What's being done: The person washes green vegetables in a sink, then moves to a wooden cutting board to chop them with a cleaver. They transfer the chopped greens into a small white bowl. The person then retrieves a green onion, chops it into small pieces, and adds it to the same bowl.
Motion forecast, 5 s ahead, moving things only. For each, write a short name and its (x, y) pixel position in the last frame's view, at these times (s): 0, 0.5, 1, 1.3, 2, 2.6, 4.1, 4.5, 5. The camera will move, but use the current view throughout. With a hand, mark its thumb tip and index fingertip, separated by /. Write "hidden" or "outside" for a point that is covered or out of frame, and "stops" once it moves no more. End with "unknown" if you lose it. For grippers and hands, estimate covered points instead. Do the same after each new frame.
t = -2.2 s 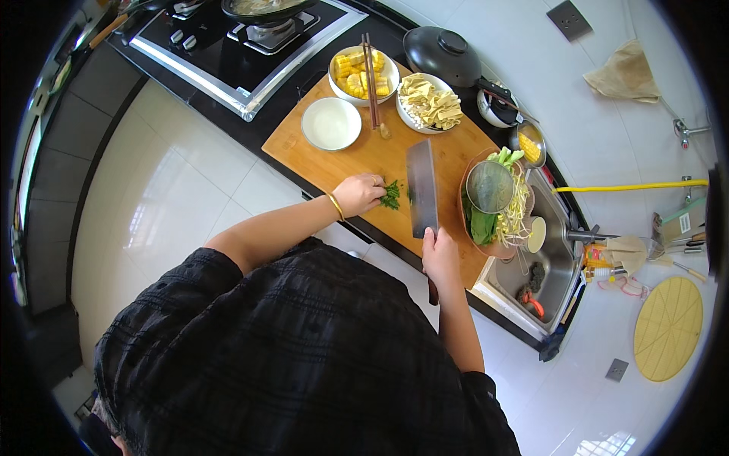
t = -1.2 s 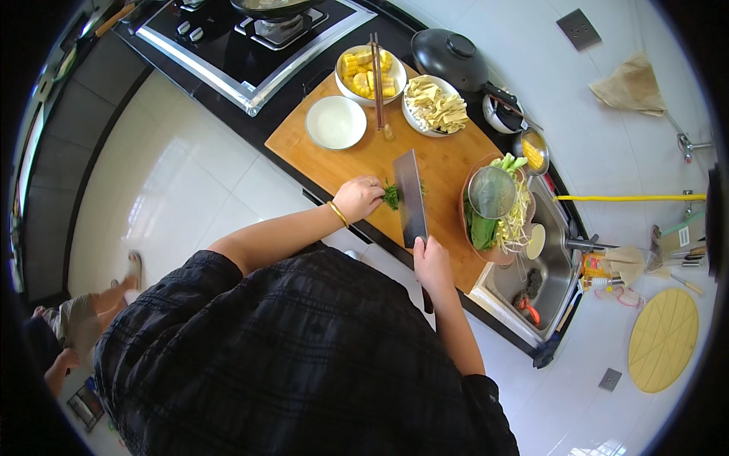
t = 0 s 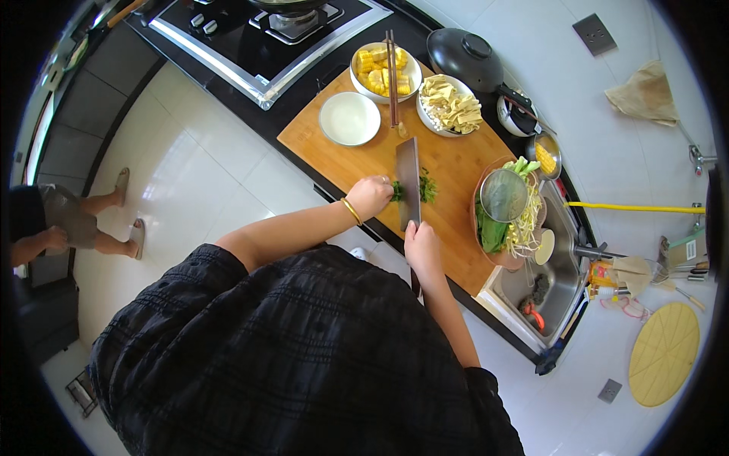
cleaver with wooden handle: (410, 196) (410, 207) (425, 193) (425, 202) (407, 203) (410, 214) (426, 230) (434, 233) (439, 232)
bunch of green herbs: (399, 189) (396, 192) (397, 187) (402, 186) (421, 186) (419, 184) (416, 171) (406, 186) (411, 189)
left hand: (389, 198)/(388, 195) (385, 196)/(384, 192) (387, 191)/(383, 188) (390, 193)/(387, 187) (388, 192)/(385, 190) (386, 195)/(381, 192) (420, 196)/(419, 193) (402, 176)/(400, 163) (391, 198)/(409, 166)
right hand: (414, 221)/(416, 234) (417, 238)/(420, 251) (421, 217)/(420, 230) (425, 231)/(429, 244) (411, 229)/(414, 242) (421, 247)/(428, 255) (430, 260)/(442, 245) (440, 271)/(446, 269) (439, 257)/(433, 266)

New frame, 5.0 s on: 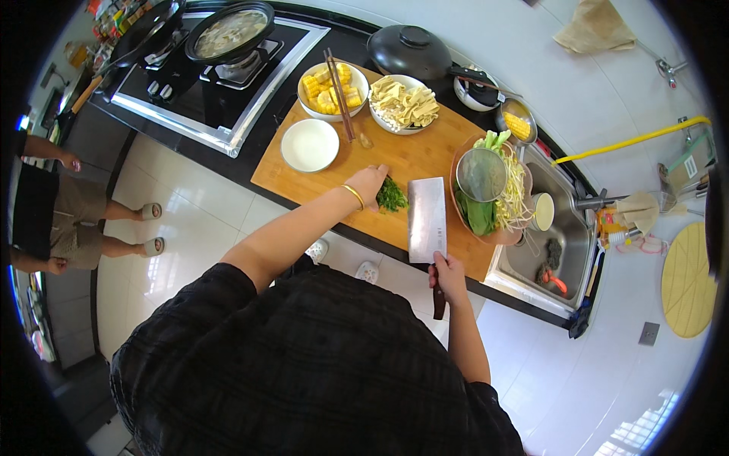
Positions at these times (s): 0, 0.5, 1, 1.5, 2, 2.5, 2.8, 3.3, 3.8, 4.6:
cleaver with wooden handle: (428, 229) (396, 218) (344, 164) (349, 158) (348, 148) (350, 149) (352, 136) (399, 192) (399, 228) (448, 261)
bunch of green herbs: (391, 195) (385, 189) (314, 146) (312, 149) stops
left hand: (374, 209)/(383, 173) (385, 209)/(380, 170) (323, 161)/(307, 138) (321, 161)/(321, 133) (322, 160)/(325, 135) (312, 152)/(315, 128) (323, 164)/(327, 144) (310, 156)/(316, 152) (410, 204)/(407, 197) (361, 194)/(359, 187)
right hand: (435, 253)/(431, 264) (406, 243)/(405, 257) (361, 188)/(367, 202) (366, 178)/(371, 190) (366, 170)/(369, 181) (370, 174)/(375, 188) (371, 159)/(374, 174) (414, 241)/(429, 215) (412, 260)/(420, 234) (456, 298)/(467, 277)

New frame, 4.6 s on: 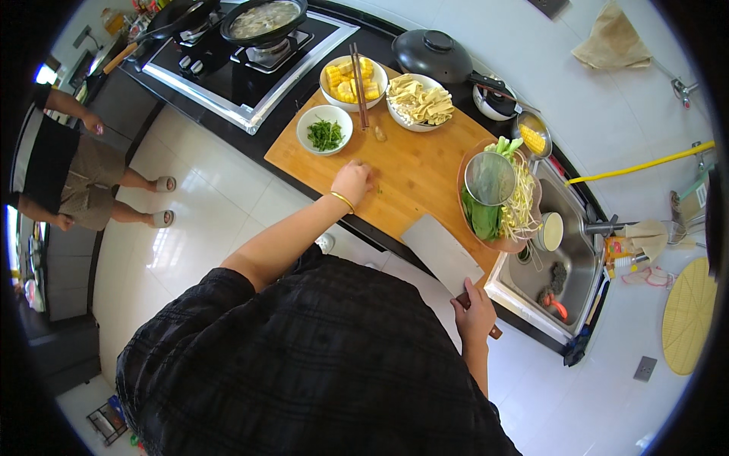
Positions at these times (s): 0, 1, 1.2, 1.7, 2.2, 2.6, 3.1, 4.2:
cleaver with wooden handle: (448, 260) (449, 254) (453, 262) (415, 213) (394, 189) stops
left hand: (370, 185)/(368, 178) (389, 196)/(391, 194) (414, 207)/(416, 205) (337, 140)/(341, 136) (330, 134)/(333, 130) (335, 129)/(331, 126) (326, 125)/(324, 120) (324, 109)/(324, 115)
right hand: (452, 302)/(466, 281) (448, 300)/(468, 280) (449, 307)/(469, 288) (424, 258)/(441, 237) (410, 230)/(421, 207) (414, 224)/(423, 206) (406, 237)/(413, 226) (413, 241)/(417, 230)

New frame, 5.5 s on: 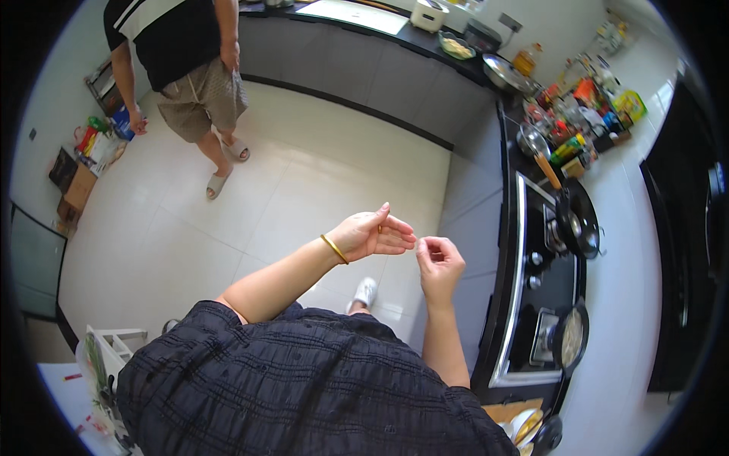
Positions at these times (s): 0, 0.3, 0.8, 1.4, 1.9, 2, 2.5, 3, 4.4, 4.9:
green onion: hidden hidden outside outside outside outside outside outside (291, 34) (257, 110)
left hand: (387, 204)/(410, 229) (375, 112)/(393, 125) (288, 59)/(299, 64) (297, 18)/(304, 21) (305, 10)/(310, 12) (310, 9)/(314, 11) outside/(376, 2) (417, 6)/(416, 7) (304, 77)/(295, 84) (258, 137)/(253, 146)
right hand: (421, 241)/(422, 239) (384, 114)/(385, 112) outside outside outside outside (396, 4)/(395, 8) (419, 14)/(418, 15) (272, 28)/(270, 30) (230, 123)/(230, 130)

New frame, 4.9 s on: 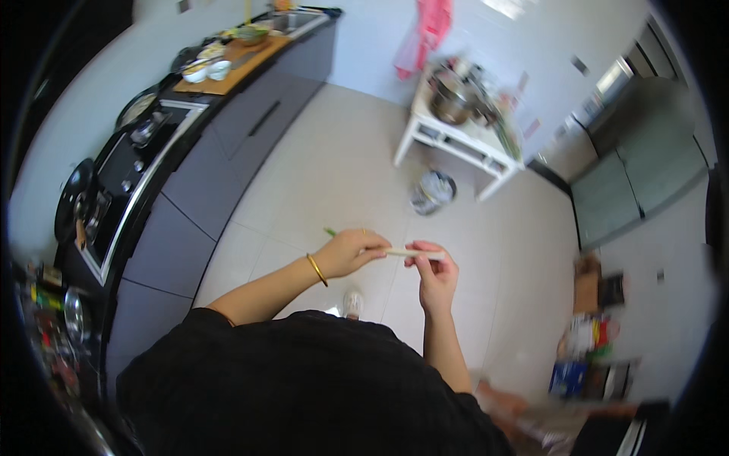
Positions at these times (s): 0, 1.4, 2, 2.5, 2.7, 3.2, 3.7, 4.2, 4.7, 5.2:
cleaver with wooden handle: (243, 59) (243, 59) (250, 64) (260, 50) (260, 47) (259, 44) (260, 42) (271, 38) stops
green onion: (390, 251) (221, 72) (221, 79) (217, 79) (218, 69) (253, 56) stops
left hand: (383, 255)/(386, 248) (226, 75)/(220, 79) (221, 84)/(213, 87) (218, 84)/(211, 87) (220, 74)/(213, 78) (255, 61)/(253, 61) (259, 60)/(258, 59) stops
right hand: (420, 251)/(417, 243) (276, 54)/(275, 55) (267, 58)/(256, 55) (278, 50)/(276, 48) (277, 47)/(276, 45) (272, 41)/(270, 43) (273, 38)/(274, 39) (282, 34)/(287, 32) (280, 30)/(283, 28) (277, 32)/(280, 30)

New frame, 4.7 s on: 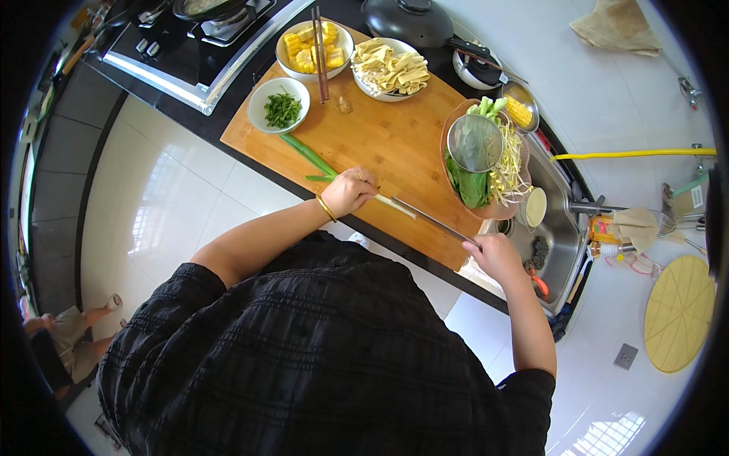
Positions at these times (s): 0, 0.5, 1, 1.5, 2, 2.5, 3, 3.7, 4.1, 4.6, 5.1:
cleaver with wooden handle: (434, 220) (424, 215) (463, 239) (436, 223) (428, 219) (426, 200) (421, 212) (423, 201) (418, 205) (419, 205) (413, 192)
green onion: (345, 182) (346, 182) (347, 183) (347, 190) (345, 195) (343, 198) (336, 193) stops
left hand: (371, 196)/(374, 193) (371, 196)/(374, 193) (372, 195)/(374, 192) (399, 203)/(402, 200) (404, 203)/(404, 201) (403, 204)/(404, 202) (389, 204)/(397, 198) stops
right hand: (465, 246)/(479, 252) (459, 238)/(473, 245) (493, 262)/(505, 269) (436, 256)/(435, 270) (430, 253)/(431, 260) (424, 230)/(426, 242) (423, 245)/(426, 255) (426, 235)/(430, 249) (418, 238)/(422, 251) (420, 238)/(426, 253) (414, 226)/(418, 239)

